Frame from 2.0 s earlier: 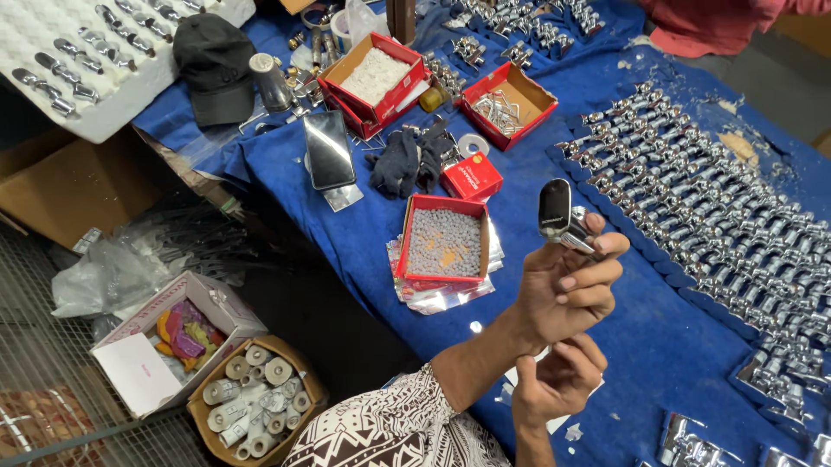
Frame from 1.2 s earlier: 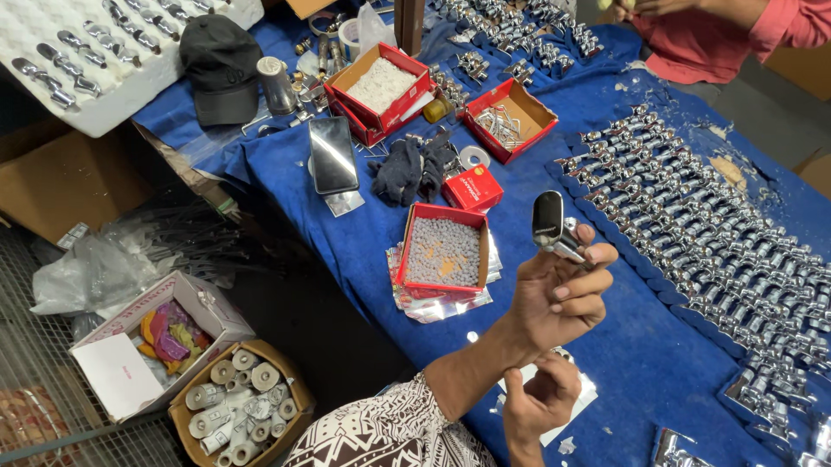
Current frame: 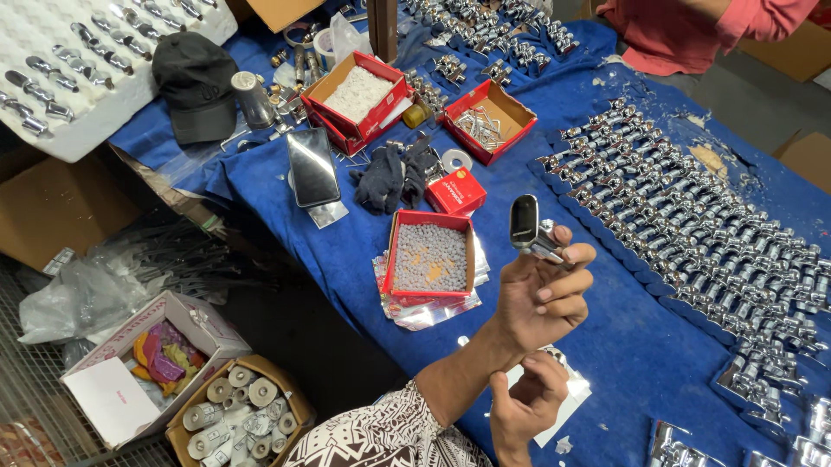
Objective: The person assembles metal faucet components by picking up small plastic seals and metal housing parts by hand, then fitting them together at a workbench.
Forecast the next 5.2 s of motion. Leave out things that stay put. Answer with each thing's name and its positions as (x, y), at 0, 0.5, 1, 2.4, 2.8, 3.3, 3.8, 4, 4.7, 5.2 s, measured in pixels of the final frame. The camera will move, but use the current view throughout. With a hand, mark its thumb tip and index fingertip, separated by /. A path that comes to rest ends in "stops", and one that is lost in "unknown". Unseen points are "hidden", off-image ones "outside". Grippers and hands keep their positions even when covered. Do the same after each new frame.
chrome faucet body: (532, 231) (539, 232) (542, 236) (542, 249) (583, 308) (542, 384) (549, 404) (547, 402) (560, 397) (534, 352)
left hand: (531, 247)/(555, 242) (536, 245)/(562, 245) (539, 251)/(565, 247) (542, 259)/(570, 254) (559, 294)/(572, 286) (538, 386)/(545, 367) (541, 401)/(554, 386) (540, 400)/(554, 386) (540, 393)/(543, 416) (521, 364)/(528, 366)
right hand: (495, 370)/(534, 363) (497, 370)/(540, 364) (496, 371)/(542, 363) (495, 379)/(536, 371) (528, 392)/(557, 384) (534, 400)/(556, 382) (543, 412)/(546, 401) (543, 406)/(545, 395) (563, 394)/(570, 381) (602, 420)/(617, 406)

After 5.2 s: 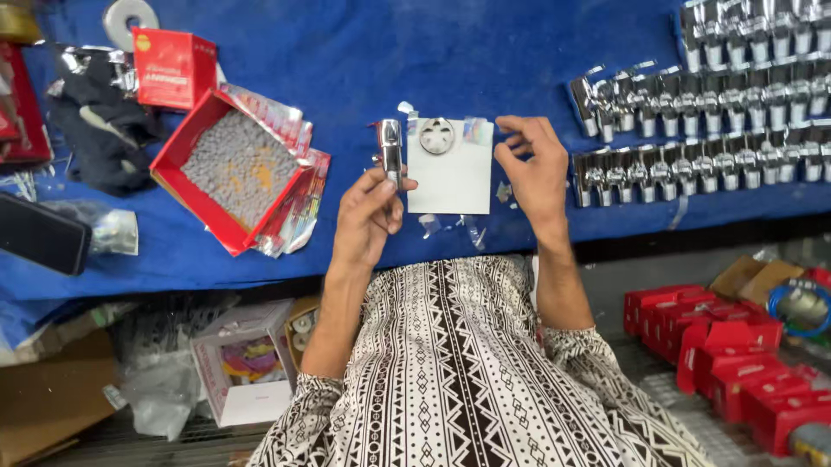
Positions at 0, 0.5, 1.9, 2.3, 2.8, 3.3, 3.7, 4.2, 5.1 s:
chrome faucet body: (390, 153) (381, 133) (375, 135) (376, 124) (380, 127) (368, 117) (354, 144) (406, 130) (417, 139)
small hologram sticker: hidden hidden hidden hidden hidden hidden (417, 75) (486, 130) hidden
left hand: (388, 180)/(400, 169) (390, 165)/(401, 150) (385, 163)/(396, 153) (386, 155)/(397, 144) (386, 155)/(397, 141) (378, 146)/(390, 135) (365, 175)/(378, 158) (404, 164)/(408, 161) (416, 167)/(414, 169)
right hand: (497, 141)/(499, 115) (421, 122)/(427, 102) (420, 136)/(424, 107) (415, 132)/(414, 116) (407, 137)/(410, 131) (395, 113)/(399, 109) (469, 116)/(444, 63) (484, 163)/(493, 129) (435, 178)/(452, 122)

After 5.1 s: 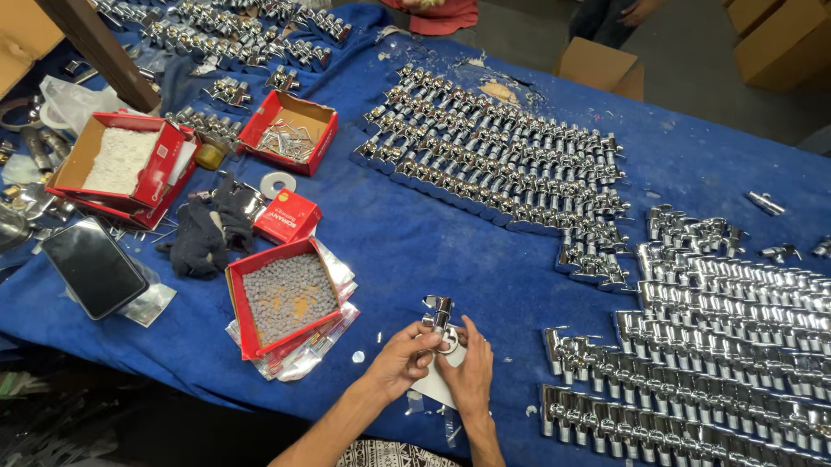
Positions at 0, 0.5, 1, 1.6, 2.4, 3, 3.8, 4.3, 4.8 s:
chrome faucet body: (440, 315) (436, 315) (437, 314) (434, 314) (434, 314) (435, 314) (437, 309) (445, 318) (453, 340)
left hand: (433, 334)/(429, 336) (428, 336)/(427, 336) (430, 332)/(428, 334) (429, 333)/(426, 333) (430, 333)/(427, 333) (428, 333)/(426, 335) (429, 337)/(431, 333) (433, 342)/(447, 337) (435, 359)/(463, 366)
right hand: (438, 355)/(465, 317) (439, 355)/(466, 318) (437, 354)/(465, 317) (441, 353)/(469, 315) (438, 355)/(468, 316) (438, 355)/(468, 317) (441, 359)/(470, 322) (450, 363)/(479, 324) (478, 331)/(507, 303)

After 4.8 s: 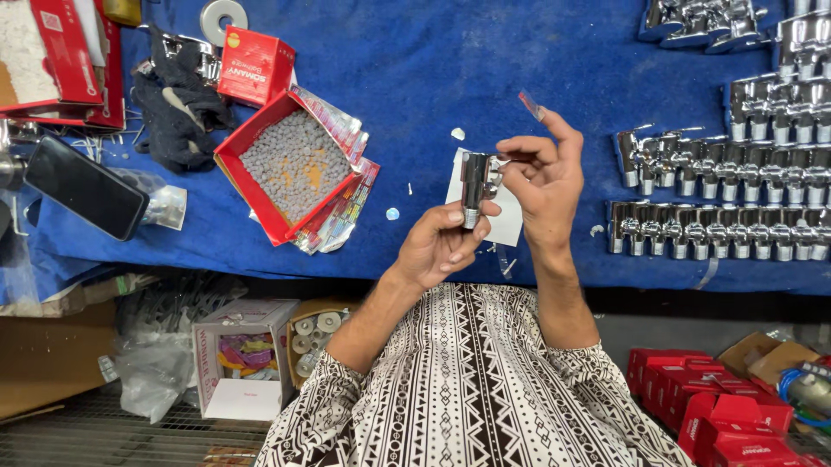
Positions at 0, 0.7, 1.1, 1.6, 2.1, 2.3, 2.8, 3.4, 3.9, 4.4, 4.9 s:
chrome faucet body: (475, 184) (473, 171) (480, 180) (482, 182) (495, 195) (493, 195) (502, 198) (571, 174) (600, 149) stops
chrome faucet body: (653, 18) (653, 18) (653, 18) (653, 18) (653, 18) (653, 18) (653, 18) (653, 18) (653, 18) (730, 5) (560, 295)
small hologram sticker: (530, 105) (534, 166) (496, 197) (493, 190) hidden hidden hidden hidden hidden hidden hidden
left hand: (457, 213)/(494, 211) (472, 211)/(470, 192) (477, 213)/(473, 197) (475, 215)/(476, 199) (480, 220)/(496, 205) (476, 216)/(501, 214) (501, 228)/(504, 212) (496, 223)/(508, 215) (474, 209)/(484, 206) (461, 207)/(472, 203) (493, 243)/(505, 231)
right hand: (507, 165)/(544, 114) (558, 197)/(547, 170) (534, 223)/(511, 195) (522, 213)/(504, 192) (500, 199)/(504, 194) (505, 194)/(504, 184) (505, 202)/(512, 187) (583, 189)/(601, 172) (646, 123)/(662, 118) (660, 33)/(661, 22) (550, 266)/(545, 254)

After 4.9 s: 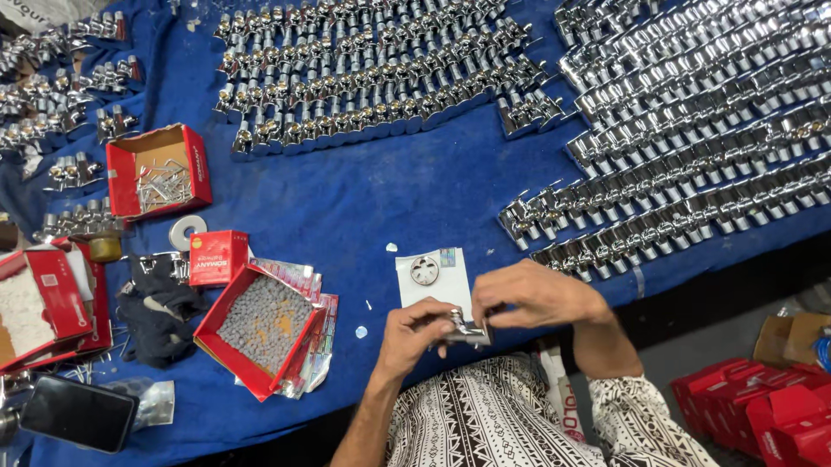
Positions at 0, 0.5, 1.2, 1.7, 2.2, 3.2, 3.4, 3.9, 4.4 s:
chrome faucet body: (462, 328) (436, 281) (387, 195) (400, 196) (408, 198) (395, 219) (392, 218) (390, 217) (404, 220)
left hand: (449, 324)/(456, 311) (420, 292)/(421, 278) (380, 206)/(374, 191) (391, 205)/(387, 195) (403, 207)/(397, 194) (376, 228)/(371, 214) (375, 230)/(371, 214) (379, 224)/(377, 208) (386, 227)/(384, 210)
right hand: (488, 322)/(479, 313) (451, 289)/(440, 264) (399, 198)/(392, 180) (406, 197)/(403, 183) (416, 197)/(413, 181) (408, 219)/(402, 200) (407, 220)/(401, 202) (408, 218)/(402, 206) (407, 206)/(404, 212)

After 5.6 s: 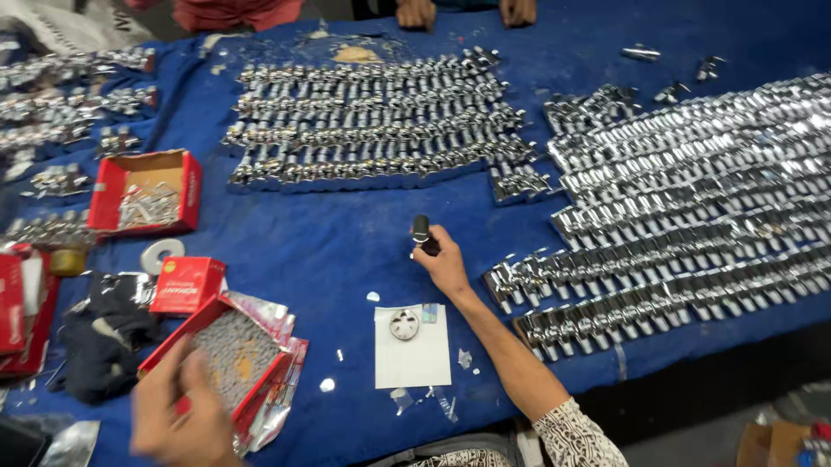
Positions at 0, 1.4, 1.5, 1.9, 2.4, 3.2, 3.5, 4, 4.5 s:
chrome faucet body: (425, 236) (414, 238) (423, 233) (422, 230) (419, 224) (423, 223) (421, 224) (420, 236) (405, 261)
left hand: (209, 355)/(199, 344) (215, 378)/(212, 377) (214, 377)/(210, 374) (214, 375)/(212, 371) (226, 360)/(218, 354) (212, 370)/(206, 362) (270, 302)/(259, 292) (358, 262)/(359, 251) (386, 278)/(383, 268)
right hand: (415, 251)/(415, 233) (412, 245)/(401, 223) (414, 243)/(409, 227) (413, 230)/(413, 222) (412, 225)/(414, 212) (415, 226)/(419, 214) (412, 229)/(419, 218) (413, 244)/(416, 231) (394, 277)/(405, 255)

